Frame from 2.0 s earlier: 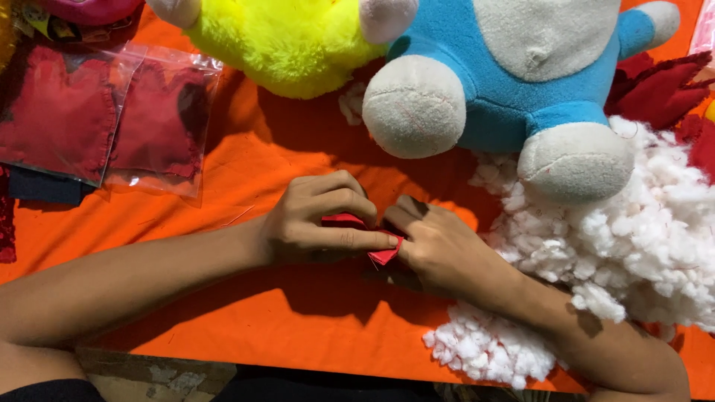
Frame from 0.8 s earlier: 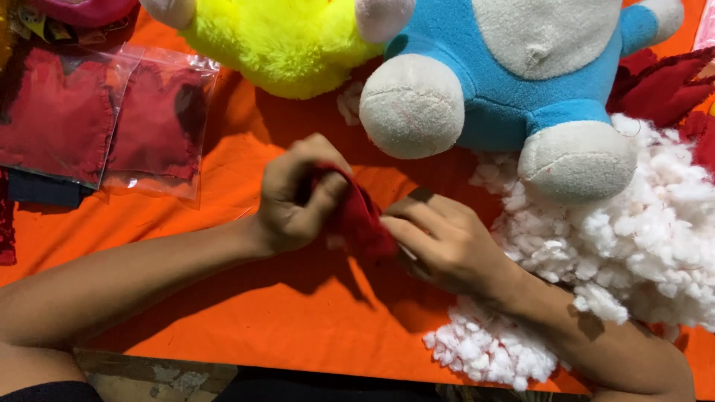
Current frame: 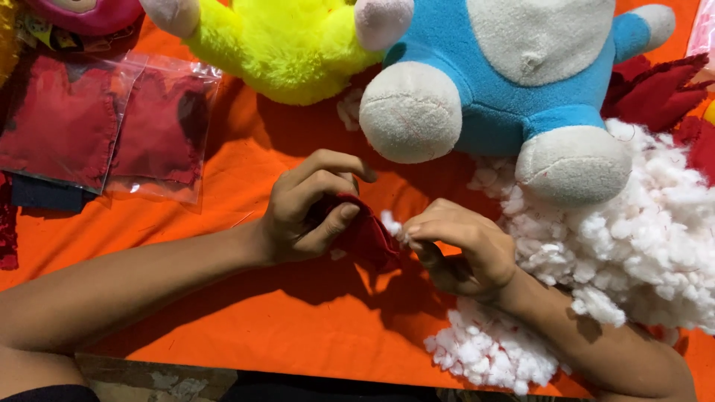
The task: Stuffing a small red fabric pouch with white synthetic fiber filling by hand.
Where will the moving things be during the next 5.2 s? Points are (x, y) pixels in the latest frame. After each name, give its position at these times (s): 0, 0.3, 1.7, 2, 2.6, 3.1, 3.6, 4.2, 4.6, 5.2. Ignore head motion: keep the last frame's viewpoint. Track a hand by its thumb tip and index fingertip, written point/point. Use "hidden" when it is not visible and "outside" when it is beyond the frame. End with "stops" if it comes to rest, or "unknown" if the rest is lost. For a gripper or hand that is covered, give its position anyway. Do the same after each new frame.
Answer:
small red fabric pouch: (363, 232) (369, 245) (371, 236) (373, 239) (374, 238) (379, 250) (378, 249) (375, 245) (377, 247) (372, 243)
small white fiber tuft: (391, 224) (374, 211) (370, 207) (379, 219) (380, 217) (383, 232) (381, 233) (379, 226) (378, 221) (407, 254)
left hand: (353, 204)/(357, 204) (367, 233)/(369, 228) (370, 227)/(375, 215) (378, 235)/(380, 227) (379, 231)/(378, 227) (377, 245)/(378, 242) (380, 246)/(377, 243) (382, 243)/(374, 236) (375, 241)/(375, 234) (365, 229)/(370, 223)
right hand: (410, 232)/(404, 230) (397, 228)/(390, 225) (377, 253)/(390, 248) (368, 258)/(373, 243) (384, 263)/(388, 252) (377, 265)/(395, 267) (389, 250)/(408, 262) (388, 264)/(402, 263) (409, 270)/(414, 259) (412, 255)/(396, 240)

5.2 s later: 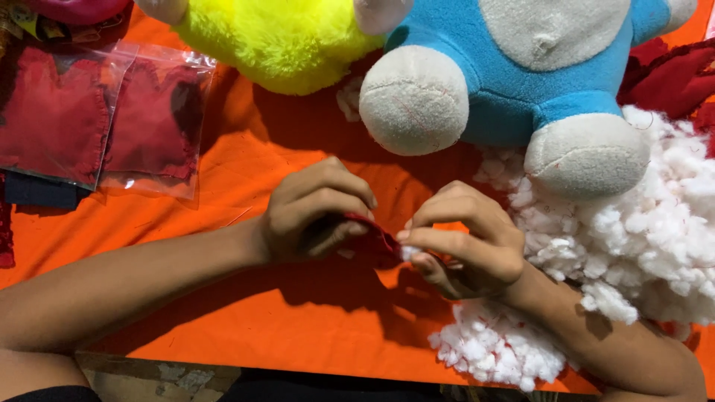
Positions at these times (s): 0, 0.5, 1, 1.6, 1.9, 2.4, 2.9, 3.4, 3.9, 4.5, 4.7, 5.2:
small white fiber tuft: (410, 252) (393, 242) (390, 235) (388, 245) hidden hidden hidden hidden hidden hidden hidden hidden
left hand: (366, 226)/(372, 219) (362, 222)/(368, 213) (362, 231)/(369, 222) (367, 230)/(372, 219) (366, 231)/(371, 223) (357, 231)/(370, 219) (359, 222)/(372, 211) (363, 224)/(376, 223) (369, 230)/(378, 230) (369, 247)/(384, 245) (379, 234)/(388, 231) (378, 245)/(387, 240)
right hand: (415, 254)/(399, 237) (396, 241)/(390, 243) (401, 227)/(393, 232) (392, 239)/(394, 237) (394, 249)/(395, 214) (377, 258)/(390, 246) (380, 244)/(391, 246) (389, 239)/(412, 251) (388, 251)/(390, 246) (387, 243)/(401, 250) (378, 249)/(406, 255) (371, 270)/(413, 260)

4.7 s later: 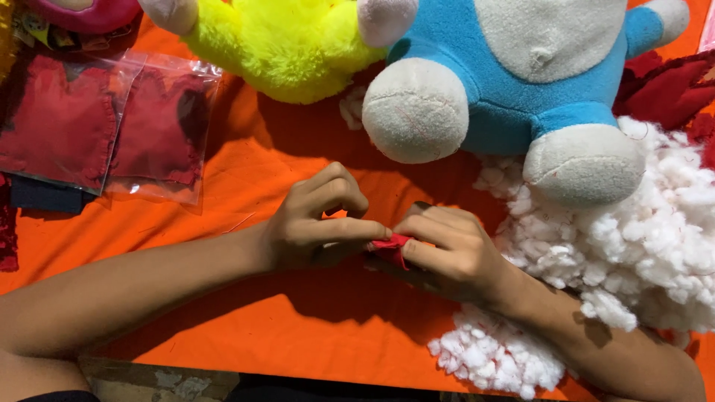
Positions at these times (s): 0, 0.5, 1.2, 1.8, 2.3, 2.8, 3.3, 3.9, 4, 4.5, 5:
small red fabric pouch: (388, 248) (386, 249) (381, 211) (379, 216) (378, 234) (380, 240) (371, 217) (364, 176) (362, 174) (364, 182) (362, 189)
small white fiber tuft: (379, 191) (379, 191) (379, 191) (379, 191) (379, 191) (379, 191) hidden hidden hidden hidden (405, 170)
left hand: (380, 238)/(389, 235) (380, 249)/(388, 244) (371, 217)/(377, 205) (361, 211)/(369, 208) (368, 229)/(379, 221) (376, 232)/(390, 229) (390, 244)/(387, 192) (352, 171)/(356, 167) (354, 167)/(362, 160) (361, 181)/(368, 180) (358, 189)/(372, 183)
right hand: (379, 254)/(406, 260) (371, 274)/(413, 265) (409, 226)/(408, 196) (401, 226)/(419, 215) (380, 255)/(386, 209) (383, 238)/(371, 194) (390, 248)/(421, 197) (419, 214)/(422, 211) (417, 212)/(422, 211) (423, 183)/(409, 174) (413, 185)/(411, 176)

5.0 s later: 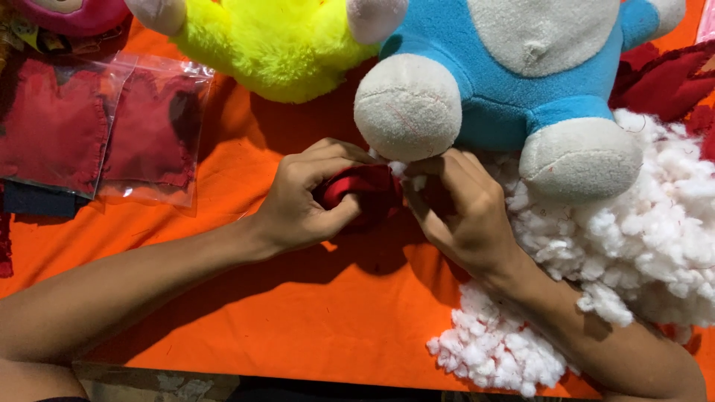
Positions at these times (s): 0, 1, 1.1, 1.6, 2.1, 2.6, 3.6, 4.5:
small red fabric pouch: (360, 190) (359, 216) (361, 225) (364, 214) (366, 205) (363, 209) (366, 216) (367, 231)
small white fiber tuft: (402, 171) (436, 211) (417, 216) (416, 211) (426, 199) (408, 210) hidden hidden
left hand: (356, 190)/(370, 184) (378, 225)/(367, 209) (378, 213)/(371, 214) (340, 174)/(346, 186) (342, 170)/(345, 178) (345, 177)/(348, 184) (348, 195)/(352, 195) (367, 210)/(367, 214)
right hand: (412, 185)/(409, 175) (445, 205)/(420, 218) (433, 200)/(405, 198) (403, 221)/(415, 216) (420, 205)/(434, 205) (414, 207)/(412, 205) (389, 241)/(399, 212) (374, 258)/(392, 257)

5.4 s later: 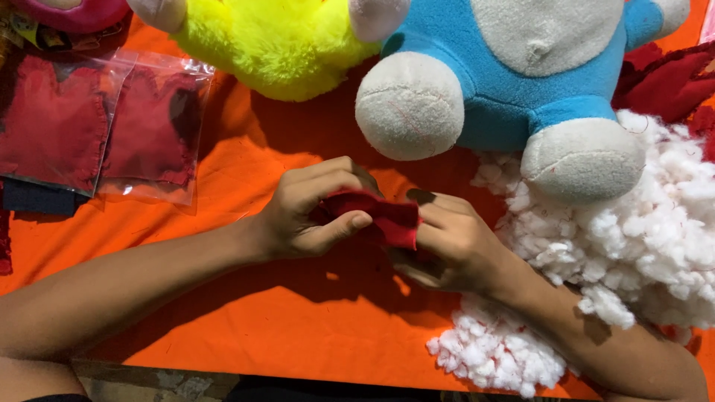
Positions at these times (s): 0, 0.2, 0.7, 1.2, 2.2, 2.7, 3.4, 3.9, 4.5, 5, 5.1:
small red fabric pouch: (374, 217) (374, 217) (354, 283) (345, 234) (355, 216) (355, 218) (355, 214) (359, 219) (371, 211) (380, 227) (383, 228)
white fiber clump: (375, 200) (375, 200) (375, 200) (389, 223) (414, 221) (421, 225) (431, 234) (413, 240) (404, 222) hidden hidden
left hand: (371, 212)/(371, 202) (378, 227)/(378, 204) (338, 306)/(356, 270) (336, 232)/(346, 224) (369, 222)/(363, 202) (369, 223)/(361, 205) (373, 219)/(364, 203) (381, 226)/(371, 200) (390, 232)/(375, 216) (370, 233)/(397, 225) (382, 240)/(392, 225)
right hand: (383, 250)/(397, 241) (390, 257)/(404, 241) (390, 237)/(398, 188) (403, 222)/(394, 215) (413, 219)/(422, 228) (415, 214)/(410, 217) (415, 219)/(406, 228) (400, 230)/(396, 234) (402, 215)/(392, 218) (391, 219)/(397, 227) (399, 212)/(401, 233)

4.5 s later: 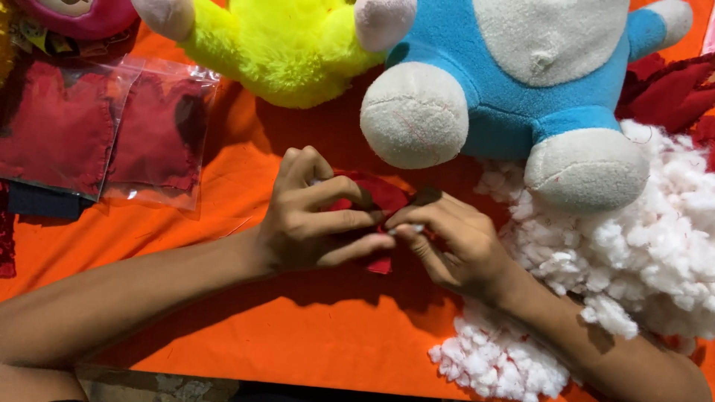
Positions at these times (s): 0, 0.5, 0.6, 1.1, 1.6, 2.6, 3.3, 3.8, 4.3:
small red fabric pouch: (374, 218) (383, 234) (386, 235) (388, 234) (385, 233) (377, 236) (374, 216) (377, 223) (379, 230)
white fiber clump: (407, 229) hidden hidden hidden hidden (387, 242) hidden hidden hidden
left hand: (393, 240)/(378, 223) (373, 240)/(399, 232) (385, 247)/(395, 232) (382, 238)/(385, 240) (379, 234)/(384, 241) (375, 242)/(374, 238) (371, 226)/(375, 197) (369, 221)/(381, 196) (375, 227)/(379, 218)
right hand: (405, 223)/(394, 225) (394, 226)/(400, 234) (402, 219)/(404, 240) (418, 257)/(396, 247) (405, 249)/(395, 248) (384, 280)/(389, 244) (391, 243)/(407, 217) (371, 259)/(383, 239) (394, 265)/(401, 262)

